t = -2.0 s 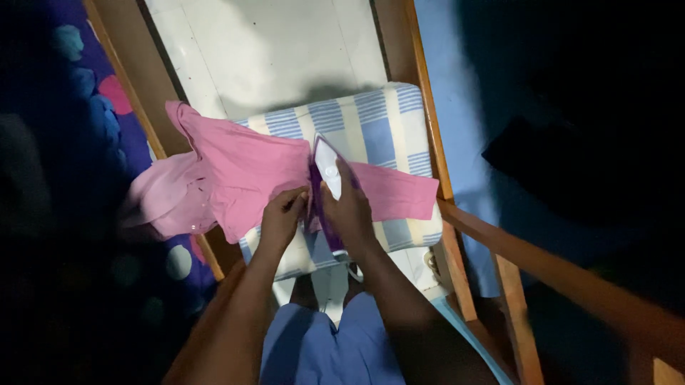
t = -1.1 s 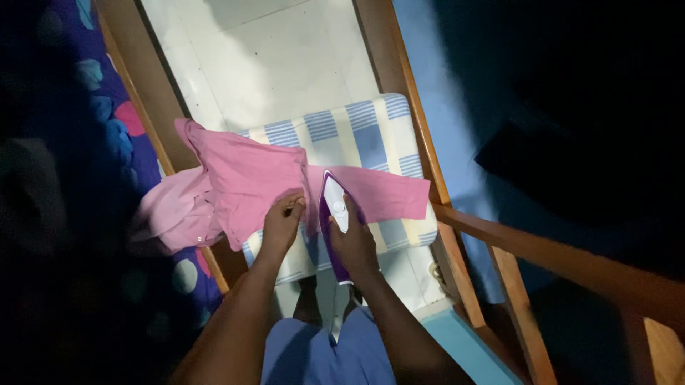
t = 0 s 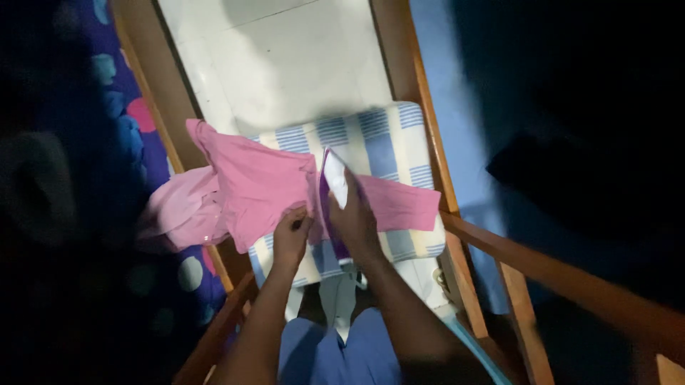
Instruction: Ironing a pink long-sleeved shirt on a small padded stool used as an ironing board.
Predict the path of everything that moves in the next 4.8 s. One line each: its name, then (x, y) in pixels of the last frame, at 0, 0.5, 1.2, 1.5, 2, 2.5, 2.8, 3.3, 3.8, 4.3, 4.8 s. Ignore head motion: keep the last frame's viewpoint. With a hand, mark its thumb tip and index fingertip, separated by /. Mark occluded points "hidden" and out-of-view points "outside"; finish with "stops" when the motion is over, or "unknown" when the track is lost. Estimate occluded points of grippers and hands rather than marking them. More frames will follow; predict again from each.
purple and white iron: (339, 203) (342, 221) (340, 205) (351, 227) (347, 186) (369, 222) (377, 221) (381, 187) (407, 231) (425, 192) (424, 219)
right hand: (330, 194)/(350, 169) (333, 216)/(352, 191) (331, 198)/(353, 174) (342, 221)/(365, 199) (339, 177)/(361, 156) (362, 213)/(385, 192) (372, 214)/(395, 195) (379, 175)/(403, 161) (402, 225)/(425, 207) (430, 176)/(453, 165) (423, 209)/(446, 192)

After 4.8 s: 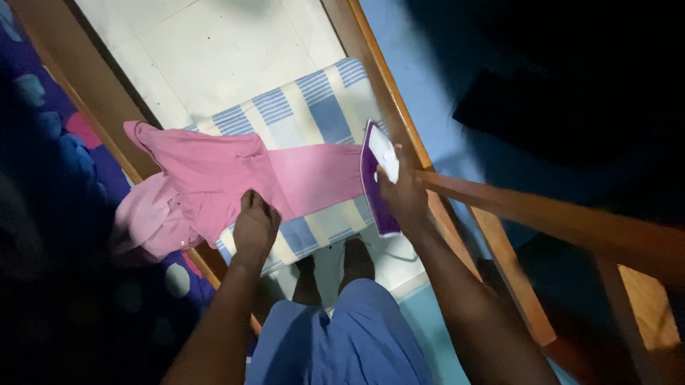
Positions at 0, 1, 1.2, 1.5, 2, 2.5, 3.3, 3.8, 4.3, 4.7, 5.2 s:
purple and white iron: (382, 178) (390, 151) (361, 171) (342, 177) (334, 172) (326, 176) (331, 175) (334, 180) (333, 179) (323, 181) (296, 169)
pink long-sleeved shirt: (221, 176) (211, 177) (208, 181) (212, 179) (207, 177) (165, 184) (178, 184) (182, 185) (183, 183) (198, 174) (215, 178)
left hand: (275, 207)/(259, 191) (266, 204)/(256, 199) (262, 204)/(254, 200) (261, 204)/(256, 195) (254, 209)/(261, 205) (126, 183)/(123, 168) (116, 199)/(117, 185) (113, 203)/(112, 190) (111, 204)/(111, 192) (206, 202)/(202, 190) (253, 226)/(245, 202)
right hand: (379, 168)/(398, 145) (390, 139)/(407, 124) (368, 158)/(376, 141) (336, 170)/(338, 147) (323, 168)/(314, 159) (314, 170)/(304, 165) (321, 178)/(312, 171) (322, 186)/(313, 179) (320, 189)/(308, 178) (312, 194)/(306, 160) (284, 170)/(292, 137)

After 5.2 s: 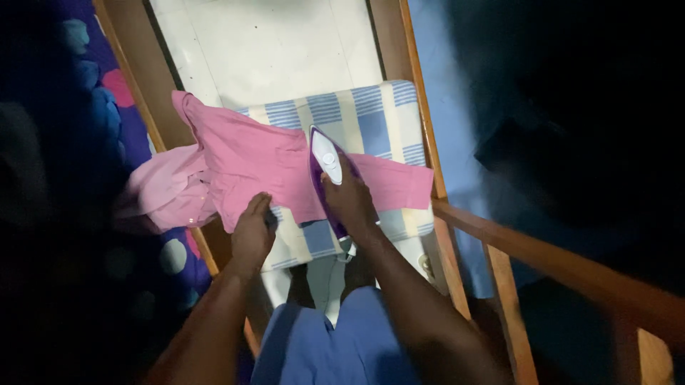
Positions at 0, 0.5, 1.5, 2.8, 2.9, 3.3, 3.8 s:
purple and white iron: (335, 180) (326, 168) (335, 192) (336, 224) (336, 219) (325, 206) (322, 234)
pink long-sleeved shirt: (257, 168) (254, 173) (255, 192) stops
left hand: (271, 222)/(269, 196) (277, 220)/(273, 200) (283, 242)/(280, 213) (281, 295)/(277, 284) (283, 289)/(279, 281) (285, 289)/(283, 279) (275, 262)/(280, 253)
right hand: (324, 177)/(339, 148) (320, 158)/(335, 133) (328, 180)/(347, 160) (339, 227)/(351, 198) (339, 221)/(351, 192) (329, 212)/(336, 172) (324, 241)/(338, 212)

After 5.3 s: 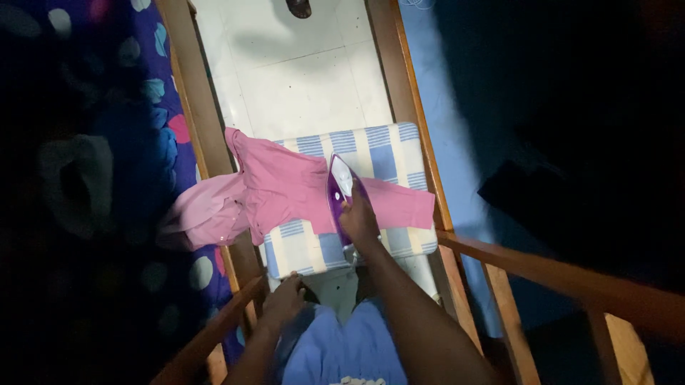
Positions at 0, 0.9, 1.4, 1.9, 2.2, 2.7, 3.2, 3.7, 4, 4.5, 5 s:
purple and white iron: (346, 200) (400, 212) (348, 215) (401, 215) (423, 217) (408, 204) (417, 206) (386, 215) (364, 217) (372, 194) (382, 206)
left hand: (303, 290)/(298, 277) (309, 288)/(297, 281) (302, 286)/(294, 277) (300, 286)/(288, 283) (297, 286)/(288, 281) (308, 265)/(300, 262) (315, 225)/(307, 225) (302, 225)/(301, 225) (309, 208)/(305, 212) (315, 210)/(308, 202) (319, 219)/(312, 207)
right hand: (344, 202)/(354, 174) (405, 215)/(423, 196) (341, 210)/(357, 185) (395, 211)/(418, 195) (423, 211)/(446, 201) (405, 195)/(419, 179) (416, 202)/(433, 190) (381, 211)/(397, 190) (353, 217)/(372, 199) (367, 191)/(390, 177) (379, 202)/(398, 195)

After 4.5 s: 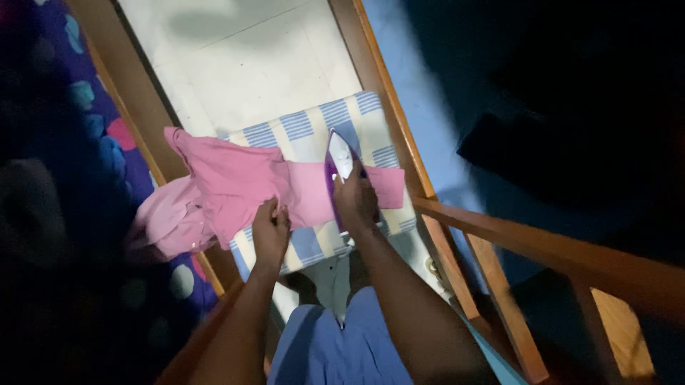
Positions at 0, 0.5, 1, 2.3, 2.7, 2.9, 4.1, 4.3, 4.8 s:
purple and white iron: (342, 181) (355, 192) (344, 193) (308, 193) (302, 189) (311, 211) (332, 204) (329, 194) (320, 165)
left hand: (282, 207)/(275, 198) (289, 215)/(280, 202) (289, 213)/(280, 197) (276, 214)/(286, 195) (280, 206)/(282, 187) (277, 200)/(278, 186) (295, 200)/(288, 186) (294, 200)/(290, 187) (283, 202)/(284, 195)
right hand: (336, 178)/(359, 159) (350, 189)/(370, 178) (336, 192)/(355, 170) (300, 187)/(316, 162) (294, 182)/(309, 155) (303, 209)/(318, 183) (321, 200)/(342, 182) (319, 189)/(341, 172) (312, 157)/(331, 138)

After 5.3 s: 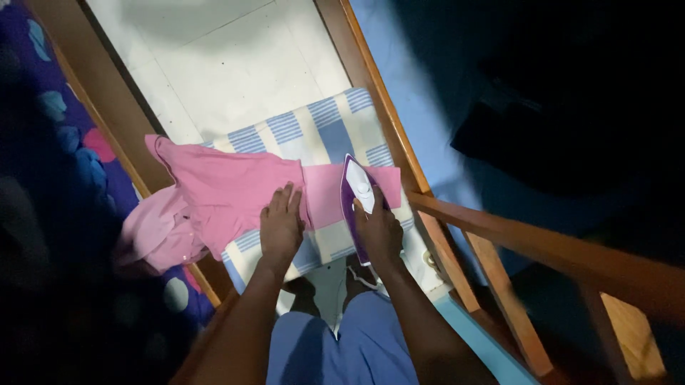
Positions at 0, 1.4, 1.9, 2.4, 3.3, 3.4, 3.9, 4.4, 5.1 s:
purple and white iron: (361, 207) (385, 183) (385, 192) (397, 198) (406, 194) (405, 185) (406, 215) (394, 181) (423, 226)
left hand: (300, 222)/(298, 190) (312, 230)/(315, 206) (319, 234)/(309, 202) (320, 236)/(312, 201) (317, 230)/(314, 203) (318, 229)/(315, 203) (314, 229)/(311, 201) (315, 226)/(311, 198) (312, 230)/(312, 204)
right hand: (355, 204)/(375, 187) (384, 171)/(407, 158) (381, 187)/(403, 168) (395, 189)/(419, 176) (405, 187)/(425, 174) (405, 171)/(425, 158) (405, 210)/(423, 199) (391, 171)/(410, 155) (424, 219)/(441, 208)

